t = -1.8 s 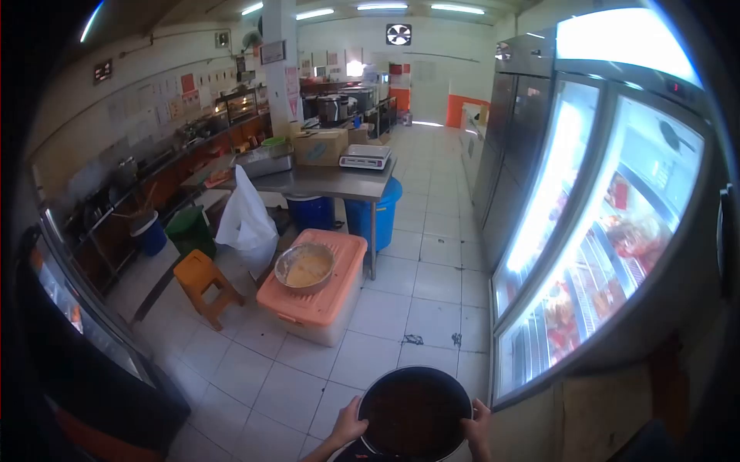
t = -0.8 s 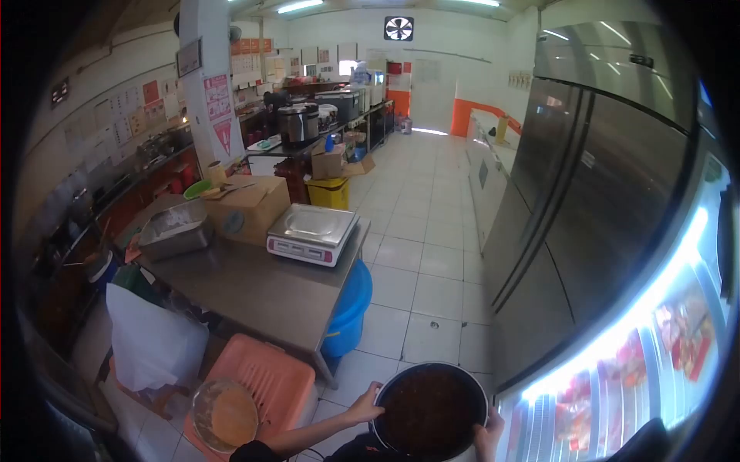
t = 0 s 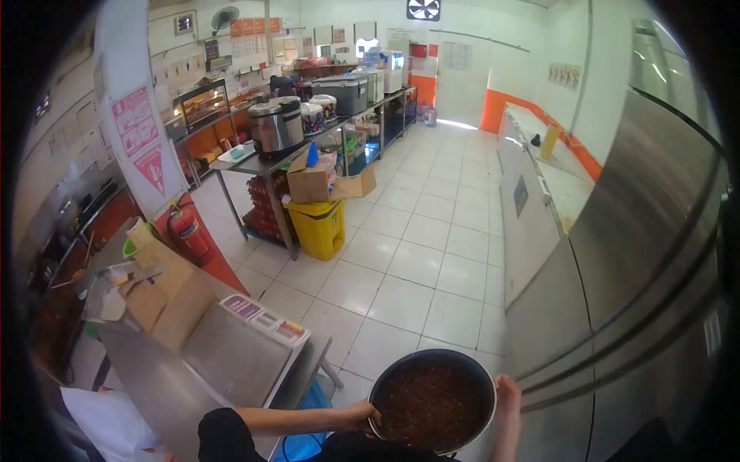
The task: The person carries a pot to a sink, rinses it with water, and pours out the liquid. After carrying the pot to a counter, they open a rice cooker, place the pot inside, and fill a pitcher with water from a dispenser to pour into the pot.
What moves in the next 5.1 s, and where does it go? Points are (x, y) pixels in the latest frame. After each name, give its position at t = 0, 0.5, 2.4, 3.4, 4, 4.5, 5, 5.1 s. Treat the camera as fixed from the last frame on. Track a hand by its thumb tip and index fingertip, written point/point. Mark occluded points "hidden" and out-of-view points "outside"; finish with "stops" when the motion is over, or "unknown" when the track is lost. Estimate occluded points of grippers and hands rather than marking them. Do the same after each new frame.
metal inner pot of red rice: (432, 403) (373, 303) (205, 184) (200, 170) (220, 153) (244, 139) (268, 129) (273, 124)
left hand: (380, 420)/(382, 418) (359, 286)/(361, 285) (203, 191)/(205, 195) (192, 165)/(192, 167) (208, 148)/(208, 149) (232, 132)/(232, 133) (254, 121)/(255, 122) (262, 117)/(262, 118)
right hand: (498, 379)/(497, 383) (421, 321)/(422, 324) (212, 154)/(212, 152) (211, 159)/(213, 155) (212, 160)/(215, 159) (239, 126)/(240, 127) (288, 96)/(290, 95) (299, 92)/(301, 91)

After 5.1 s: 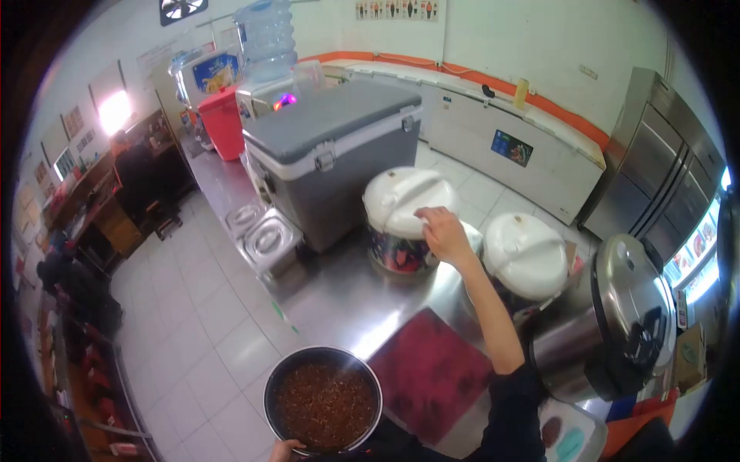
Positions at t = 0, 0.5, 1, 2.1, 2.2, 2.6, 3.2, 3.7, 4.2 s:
metal inner pot of red rice: (323, 401) (310, 345) (304, 328) (408, 185) (420, 180) (427, 206) (430, 208) hidden hidden
white rice cooker lid: (409, 201) (416, 199) (473, 144) (467, 134) stops
left hand: (301, 441)/(302, 442) (271, 361)/(277, 356) (268, 340)/(274, 343) (346, 184)/(349, 159) (365, 177)/(369, 162) (372, 188)/(376, 181) (224, 264)/(232, 257) (166, 267)/(168, 267) (178, 214)/(180, 214)
right hand: (426, 222)/(421, 212) (392, 177)/(392, 157) (485, 87)/(473, 102) (446, 172)/(448, 164) (453, 166)/(455, 159) (462, 198)/(475, 191) (473, 170)/(473, 169) (255, 86)/(256, 78) (284, 82)/(291, 81)

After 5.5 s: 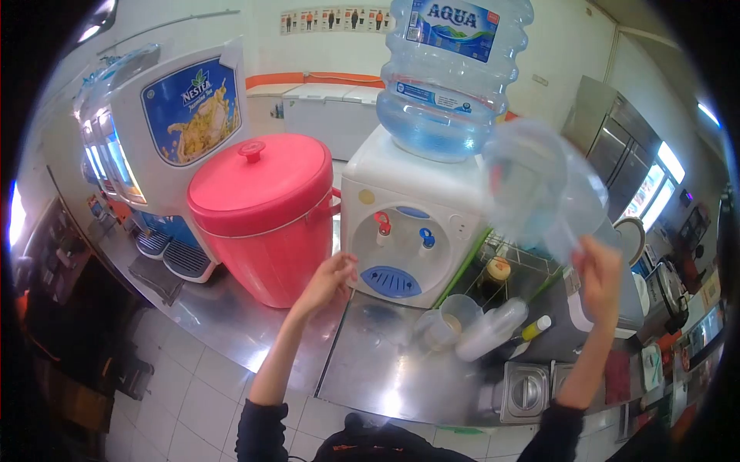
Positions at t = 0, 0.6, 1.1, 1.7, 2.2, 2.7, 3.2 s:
clear plastic pitcher: (532, 187) (397, 294) (402, 294) (410, 267) (404, 275) (402, 279) (397, 282)
left hand: (351, 262)/(358, 259) (387, 206)/(389, 222) (426, 227)/(419, 240) (401, 328)/(397, 305) outside (322, 457)/(323, 453) (343, 446)/(349, 449)
right hand: (585, 252)/(575, 243) (431, 294)/(428, 291) (440, 288)/(438, 289) (448, 270)/(438, 278) (451, 256)/(443, 265) (445, 259)/(450, 275) (441, 261)/(443, 272)

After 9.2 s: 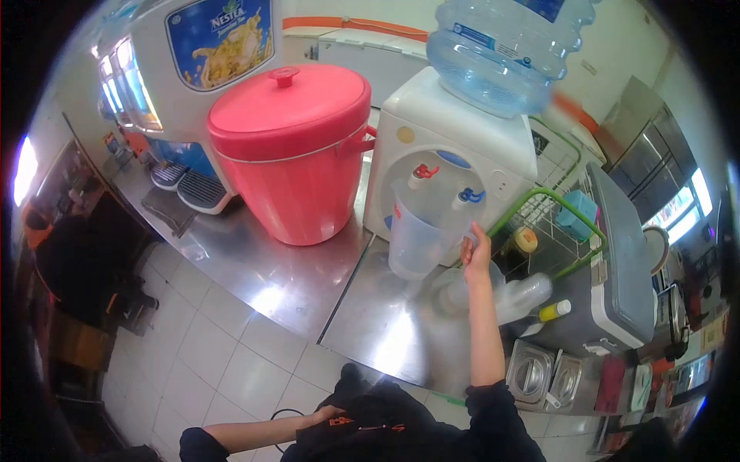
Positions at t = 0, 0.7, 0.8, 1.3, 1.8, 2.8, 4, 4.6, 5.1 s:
left hand: (342, 415)/(352, 422) (347, 411)/(358, 418) (350, 409)/(362, 416) (354, 408)/(367, 414) (342, 410)/(355, 416) stops

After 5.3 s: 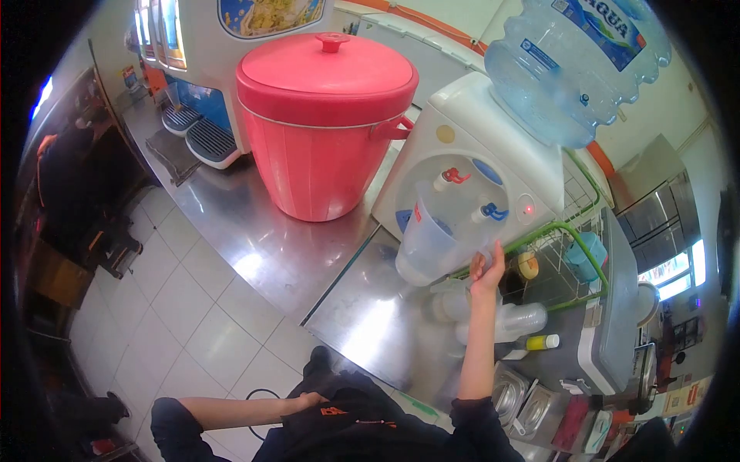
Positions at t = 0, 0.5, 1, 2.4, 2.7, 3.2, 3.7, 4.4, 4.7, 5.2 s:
left hand: (326, 400)/(331, 412) (386, 397)/(389, 395) (412, 402)/(404, 405) (463, 175)/(455, 178) (465, 173)/(455, 178) (465, 173)/(454, 177) (466, 173)/(454, 177) (463, 169)/(454, 171) (464, 168)/(455, 170) (462, 168)/(448, 170)

